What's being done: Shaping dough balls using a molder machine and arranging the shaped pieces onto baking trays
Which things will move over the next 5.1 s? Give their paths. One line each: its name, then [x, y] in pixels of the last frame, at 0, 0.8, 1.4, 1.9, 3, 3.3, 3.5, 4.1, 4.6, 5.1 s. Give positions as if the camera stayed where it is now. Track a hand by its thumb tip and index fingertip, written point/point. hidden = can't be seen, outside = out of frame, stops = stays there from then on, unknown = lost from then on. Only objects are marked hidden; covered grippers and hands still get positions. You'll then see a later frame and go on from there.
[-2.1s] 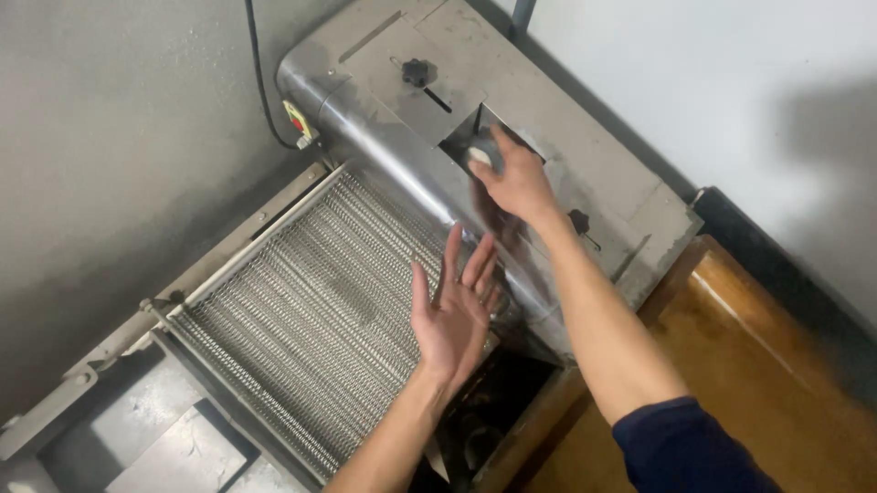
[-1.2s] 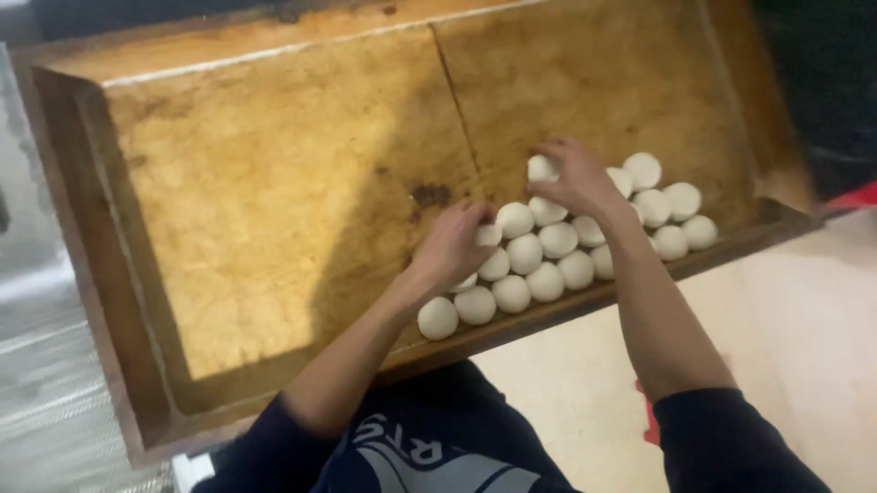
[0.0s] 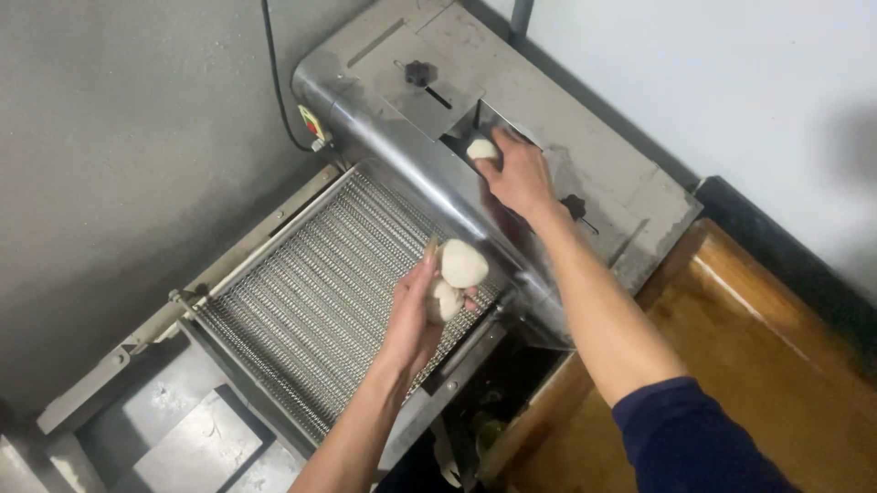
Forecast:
round dough ball: [443, 300] [476, 209] hidden hidden hidden hidden hidden hidden hidden hidden
left hand: [437, 253]/[467, 249] [416, 192]/[454, 177] [307, 304]/[327, 275] outside outside outside outside outside outside outside
right hand: [483, 158]/[492, 133] [493, 203]/[501, 181] [589, 252]/[600, 230] outside outside outside outside outside outside outside

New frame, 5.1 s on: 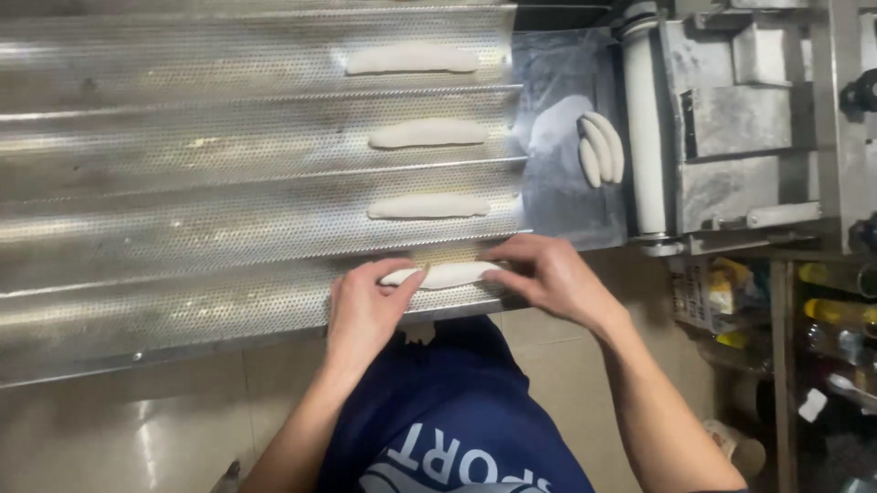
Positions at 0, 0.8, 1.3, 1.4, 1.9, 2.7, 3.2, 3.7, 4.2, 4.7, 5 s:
shaped dough log: [607, 144] [603, 126] [453, 82] [343, 61] outside outside stops
shaped dough log: hidden hidden hidden hidden [589, 81] [626, 117] [337, 78] [236, 58] stops
shaped dough log: hidden hidden hidden hidden hidden hidden [592, 107] [592, 107] [598, 129] [515, 108] [243, 138]
left hand: [425, 279]/[412, 266] [549, 183]/[541, 173] [416, 43]/[424, 46] [318, 39]/[326, 35] outside [565, 99]/[557, 89] [321, 74]/[320, 64] [182, 50]/[165, 45] [462, 109]/[453, 91] [487, 88]/[476, 80] [225, 133]/[226, 121]
right hand: [496, 268]/[489, 251] [611, 143]/[612, 140] [465, 63]/[454, 97] [356, 72]/[360, 77] outside [614, 120]/[613, 127] [377, 92]/[363, 48] [458, 43]/[457, 22] [598, 134]/[608, 127] [507, 130]/[497, 90] [274, 151]/[269, 131]

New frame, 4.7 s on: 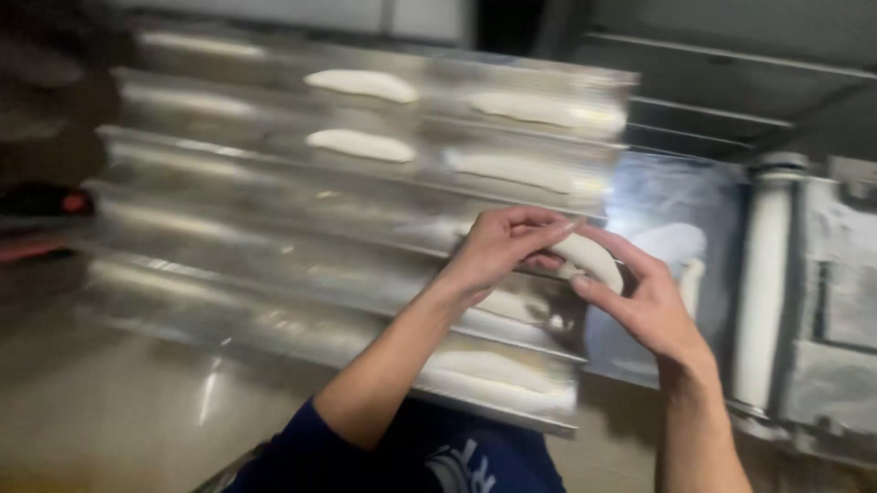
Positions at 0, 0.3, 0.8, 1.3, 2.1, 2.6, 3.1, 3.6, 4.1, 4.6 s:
shaped dough log: [586, 256] [350, 210] [362, 205] [362, 205] [362, 205] [362, 205] hidden hidden hidden hidden
shaped dough log: [691, 289] [691, 289] [700, 291] [727, 293] [325, 269] [332, 343] hidden hidden hidden hidden
left hand: [563, 232]/[560, 216] [338, 204]/[343, 193] [331, 185]/[328, 182] [596, 265]/[588, 237] [320, 251]/[320, 239] [518, 426]/[526, 407] outside outside outside outside
right hand: [574, 272]/[577, 232] [369, 228]/[371, 210] [711, 272]/[725, 264] [740, 295]/[717, 291] [388, 290]/[383, 263] outside/[812, 469] outside outside outside outside

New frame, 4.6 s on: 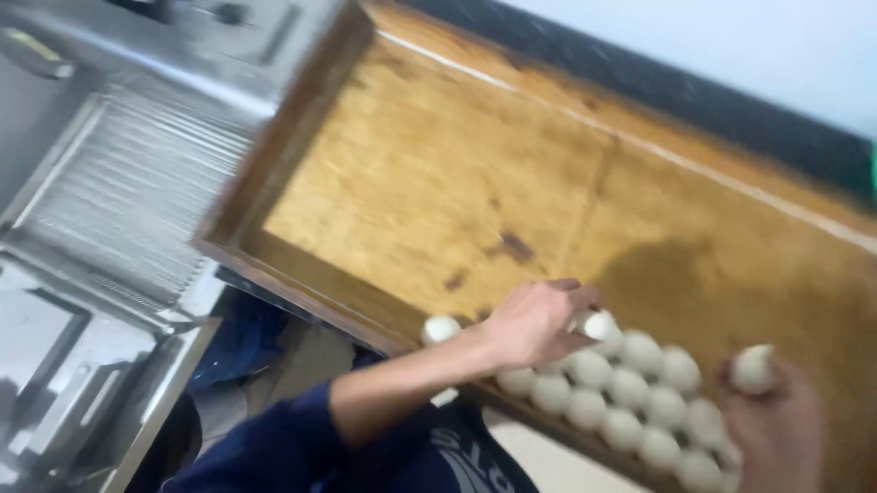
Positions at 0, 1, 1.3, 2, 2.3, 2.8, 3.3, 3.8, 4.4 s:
round dough ball: [365, 212] [138, 57] [142, 50] outside hidden hidden hidden hidden hidden
round dough ball: [599, 329] [130, 16] outside hidden hidden hidden hidden hidden hidden
round dough ball: [678, 368] [678, 368] [678, 368] [678, 368] [678, 368] [670, 355] [833, 425] [249, 34] hidden
round dough ball: [441, 330] [441, 330] [441, 330] [441, 330] [441, 330] [456, 332] [324, 242] [184, 145] [154, 50]
round dough ball: [555, 345] [555, 345] [555, 345] [555, 345] [555, 345] [555, 345] [561, 341] [217, 114] [153, 14]
left hand: [574, 333]/[585, 305] [90, 22]/[145, 20] [71, 53]/[153, 35] [151, 93]/[205, 87] [354, 269]/[389, 257] [460, 341]/[467, 324] [553, 362]/[566, 336] [199, 112]/[205, 82] [91, 28]/[149, 12]
right hand: [768, 358]/[770, 349] [126, 20]/[145, 1] outside outside [469, 150]/[483, 145] [656, 368]/[674, 332] [840, 415]/[834, 397] [251, 44]/[253, 3] [123, 9]/outside

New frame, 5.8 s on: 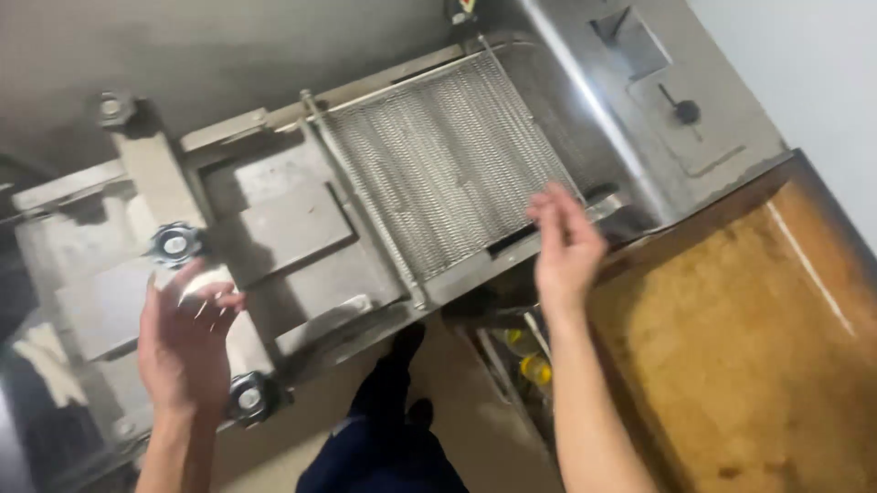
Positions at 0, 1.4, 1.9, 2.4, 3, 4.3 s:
left hand: [152, 284]/[200, 264] outside outside outside outside outside
right hand: [550, 208]/[555, 189] outside outside outside outside [68, 336]/[98, 316]

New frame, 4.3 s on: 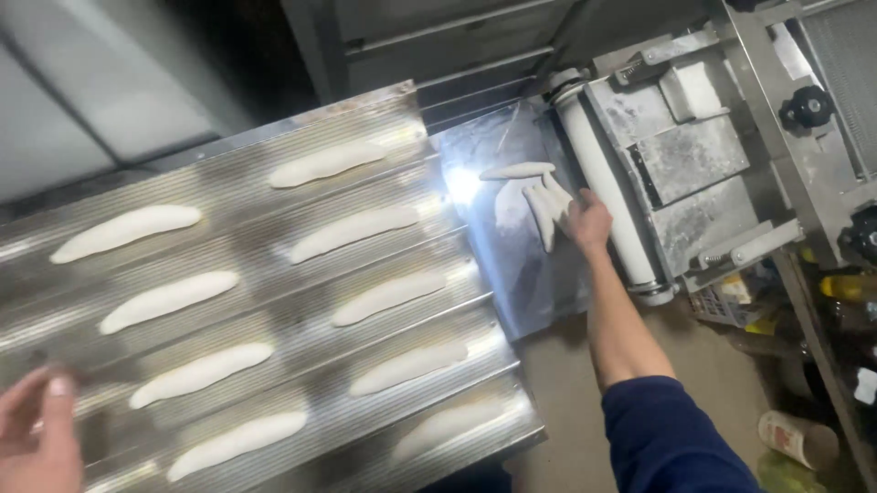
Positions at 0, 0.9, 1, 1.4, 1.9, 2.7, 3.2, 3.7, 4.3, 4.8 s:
shaped dough log: [563, 200] [238, 357] [180, 394] outside outside outside stops
shaped dough log: [518, 171] [518, 171] [518, 171] [516, 168] [514, 166] [401, 297] outside outside stops
shaped dough log: hidden hidden hidden hidden hidden hidden hidden [559, 207] [575, 224] outside
left hand: [114, 369]/[105, 358] [198, 364]/[229, 337] [129, 413]/[150, 386] outside [24, 459]/outside [336, 321]/[353, 291] outside unknown
right hand: [574, 199]/[584, 187] [258, 391]/[222, 354] [181, 434]/[157, 385] outside [539, 170]/[531, 146] [418, 344]/[398, 297] outside [576, 229]/[582, 207] [606, 245]/[584, 228] outside

